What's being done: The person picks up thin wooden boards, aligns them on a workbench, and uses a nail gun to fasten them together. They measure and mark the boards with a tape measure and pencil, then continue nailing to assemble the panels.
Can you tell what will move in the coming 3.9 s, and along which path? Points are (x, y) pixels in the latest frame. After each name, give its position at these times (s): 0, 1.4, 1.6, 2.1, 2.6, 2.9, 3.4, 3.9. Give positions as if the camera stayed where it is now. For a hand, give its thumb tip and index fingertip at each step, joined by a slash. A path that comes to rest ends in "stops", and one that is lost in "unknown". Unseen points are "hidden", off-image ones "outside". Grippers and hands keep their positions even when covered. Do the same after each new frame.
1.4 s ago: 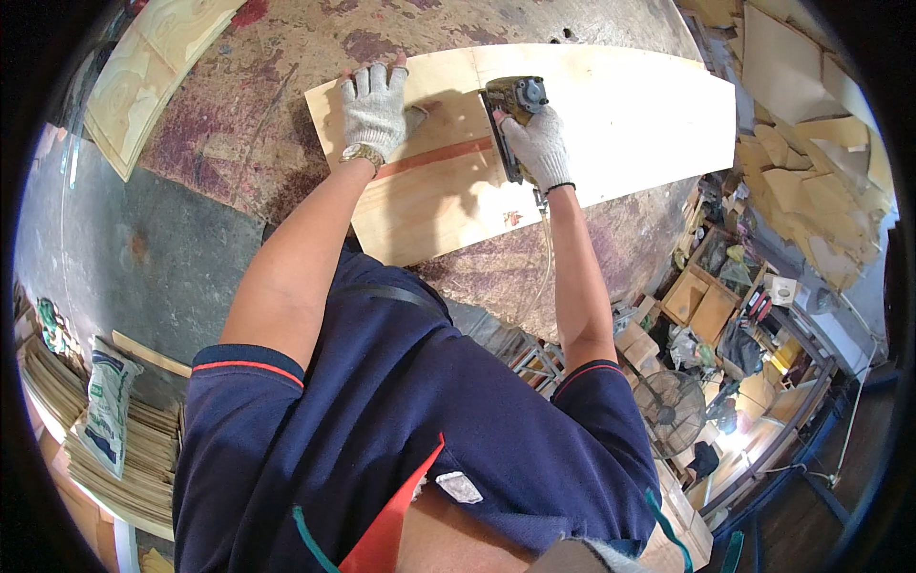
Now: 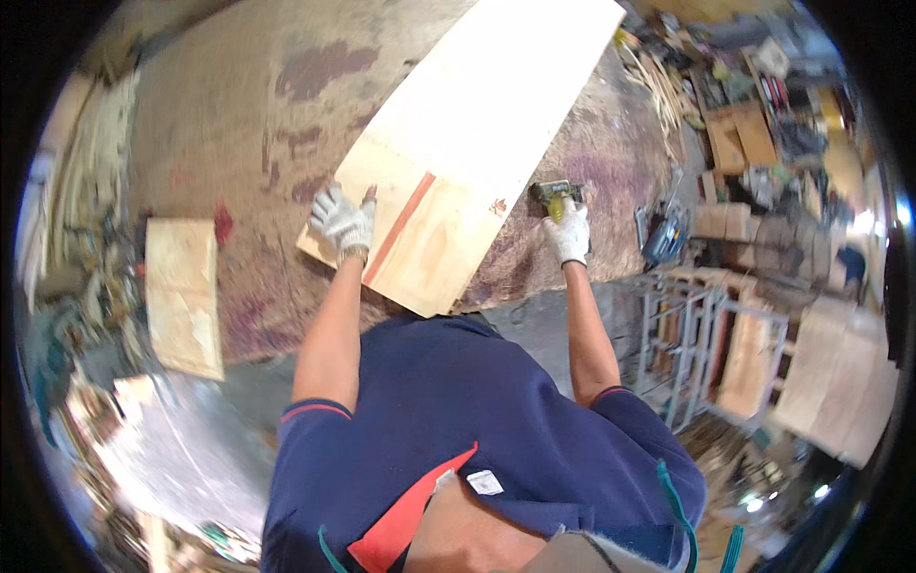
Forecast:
yellow and black nail gun: (555, 198) (564, 226) stops
long joined plywood panel with red stripe: (465, 136) (467, 141) (461, 157) (463, 145) stops
teal and black tape measure: hidden hidden hidden hidden hidden (263, 246) (373, 417) (365, 402)
left hand: (373, 188)/(330, 182) (239, 283)/(228, 290) (177, 291)/(158, 295) (159, 257)/(144, 249) (263, 242)/(260, 216) (280, 249)/(295, 229) (407, 406)/(391, 409) (371, 413)/(370, 398)
right hand: (549, 220)/(565, 195) (474, 287)/(499, 273) (453, 296)/(472, 276) (333, 338)/(349, 325) (341, 359)/(352, 352) (306, 360)/(329, 327) (354, 422)/(396, 418) (349, 401)/(373, 397)

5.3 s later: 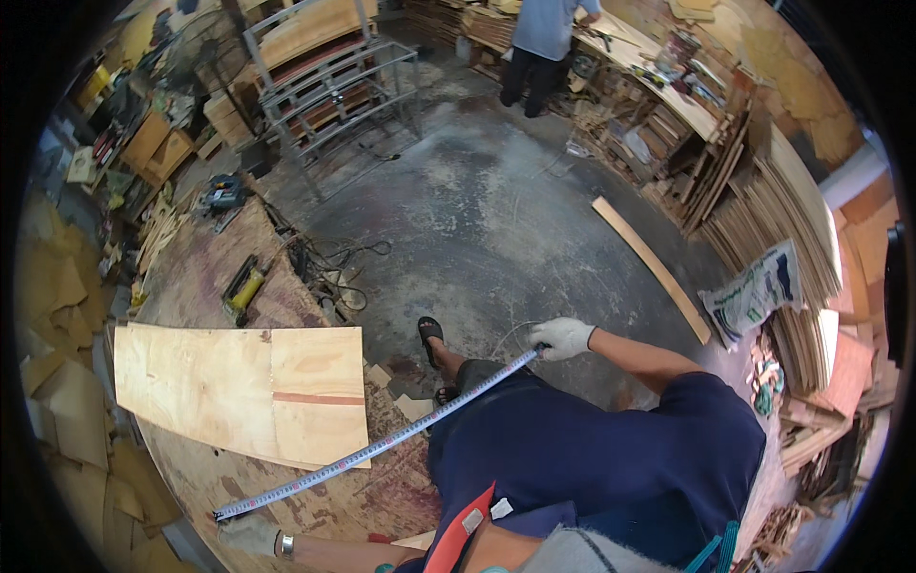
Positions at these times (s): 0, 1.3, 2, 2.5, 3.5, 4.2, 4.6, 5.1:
teal and black tape measure: (544, 347) (458, 352) (355, 355) (363, 358) (379, 352) (382, 350) (376, 420) (376, 479)
left hand: (223, 497)/(230, 490) (314, 370)/(288, 375) (315, 370)/(289, 373) (312, 371)/(286, 374) (310, 373)/(284, 376) (314, 371)/(288, 375) (288, 390)/(294, 384) (315, 478)/(318, 467)
right hand: (541, 356)/(529, 345) (458, 344)/(460, 336) (353, 351)/(368, 337) (366, 358)/(374, 341) (381, 351)/(387, 332) (386, 348)/(391, 328) (371, 408)/(381, 403) (352, 450)/(365, 458)

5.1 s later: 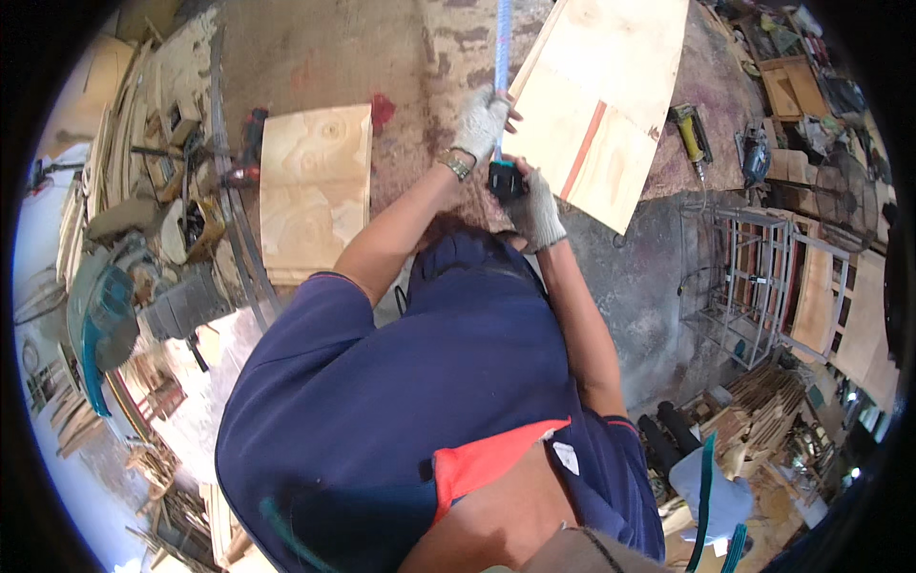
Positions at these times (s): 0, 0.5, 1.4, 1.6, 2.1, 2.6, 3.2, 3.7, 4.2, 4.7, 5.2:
long joined plywood panel with red stripe: (613, 72) (613, 72) (613, 72) (613, 72) (613, 72) (613, 72) (607, 62) (611, 16) (605, 51) (602, 55) (603, 90)
teal and black tape measure: (504, 180) (441, 166) (391, 179) (389, 184) (379, 188) (323, 190) (264, 197) stops
left hand: (505, 91)/(511, 99) (428, 132)/(440, 135) (389, 143)/(404, 144) (384, 145)/(405, 149) (388, 169)/(396, 169) (248, 195)/(222, 205) (501, 130)/(461, 130) (454, 54)/(413, 77) (491, 174)/(490, 167) (496, 205)/(448, 183) (427, 301)/(441, 312)
right hand: (522, 156)/(500, 159) (473, 155)/(461, 151) (450, 156)/(441, 146) (449, 156)/(443, 148) (444, 151)/(432, 141) (555, 197)/(549, 189) (607, 185)/(622, 189) (549, 174)/(551, 188) (705, 77)/(658, 60) (630, 80)/(622, 79) (600, 156)/(591, 155)

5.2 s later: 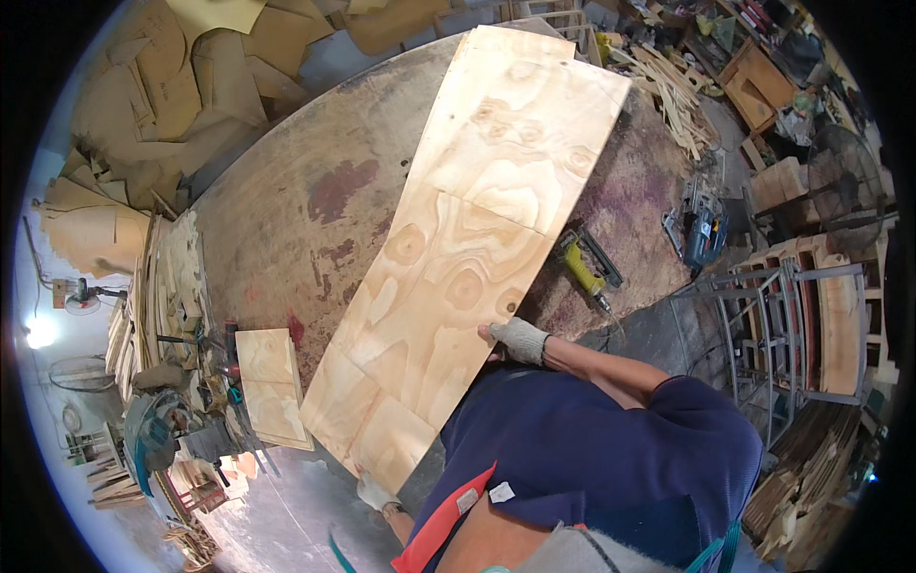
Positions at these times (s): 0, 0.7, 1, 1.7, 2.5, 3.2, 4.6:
yellow and black nail gun: (587, 265) (575, 253) (573, 249) (524, 299) (496, 288) (382, 270) (402, 274)
long joined plywood panel with red stripe: (458, 265) (452, 238) (456, 247) (450, 250) (456, 250) (448, 251) (445, 250)
left hand: (356, 462)/(373, 469) (434, 384)/(440, 402) (435, 385)/(442, 394) (446, 379)/(439, 381) (468, 385)/(463, 387) (430, 367)/(422, 373) (431, 365)/(422, 371)
right hand: (480, 327)/(476, 325) (589, 271)/(602, 257) (584, 272)/(591, 245) (532, 307)/(530, 286) (503, 291)/(506, 278) (382, 267)/(389, 263) (411, 269)/(413, 264)

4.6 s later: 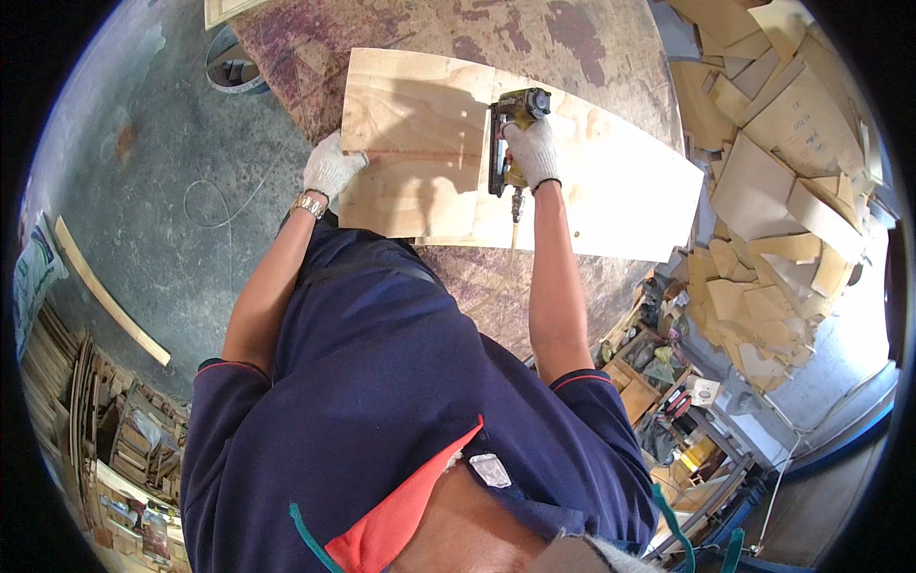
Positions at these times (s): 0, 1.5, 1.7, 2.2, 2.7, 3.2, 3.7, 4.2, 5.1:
yellow and black nail gun: (514, 126) (498, 199) (498, 207) (492, 224) (487, 237) (485, 245) (499, 209) (503, 172) (521, 123)
right hand: (505, 127)/(506, 125) (487, 201)/(493, 202) (486, 213)/(489, 209) (483, 231)/(489, 226) (478, 247)/(486, 246) (476, 254)/(485, 248) (485, 212)/(494, 209) (491, 174)/(493, 175) (512, 122)/(510, 129)

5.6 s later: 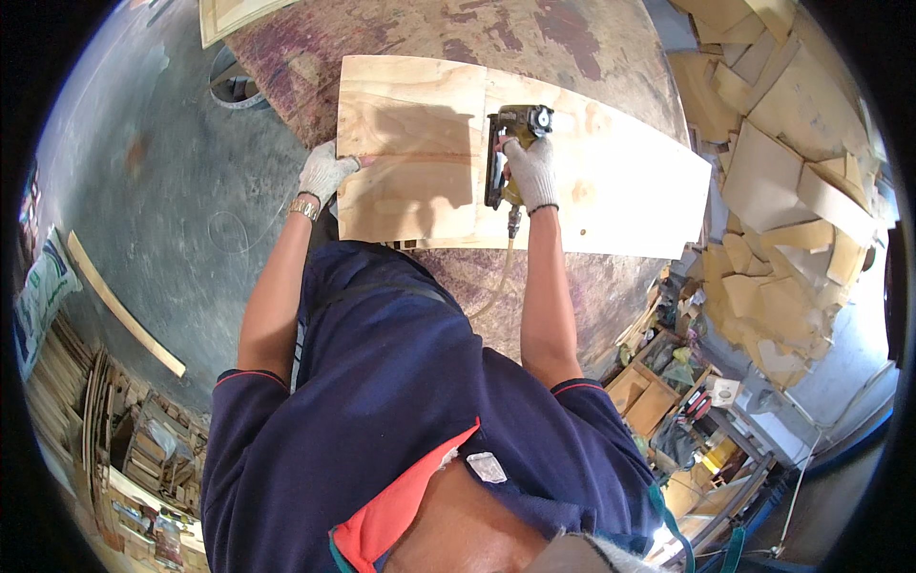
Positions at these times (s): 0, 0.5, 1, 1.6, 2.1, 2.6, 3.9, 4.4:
yellow and black nail gun: (515, 139) (536, 290) (510, 304) (502, 313) stops
long joined plywood panel with red stripe: (527, 165) (526, 169) (521, 153) (508, 154) (425, 160) (264, 224) (133, 244) (133, 244)
left hand: (367, 162)/(352, 150) (402, 60)/(383, 38) (432, 43)/(391, 26) (406, 174)/(304, 108) (179, 383)/(159, 393) (161, 462)/(176, 458) (299, 246)/(291, 238) (388, 177)/(390, 178)
right hand: (504, 143)/(504, 145) (516, 284)/(535, 280) (493, 291)/(521, 294) (587, 246)/(568, 233) (576, 199)/(551, 174) (383, 213)/(346, 177) (460, 275)/(456, 276) (457, 278)/(454, 277)

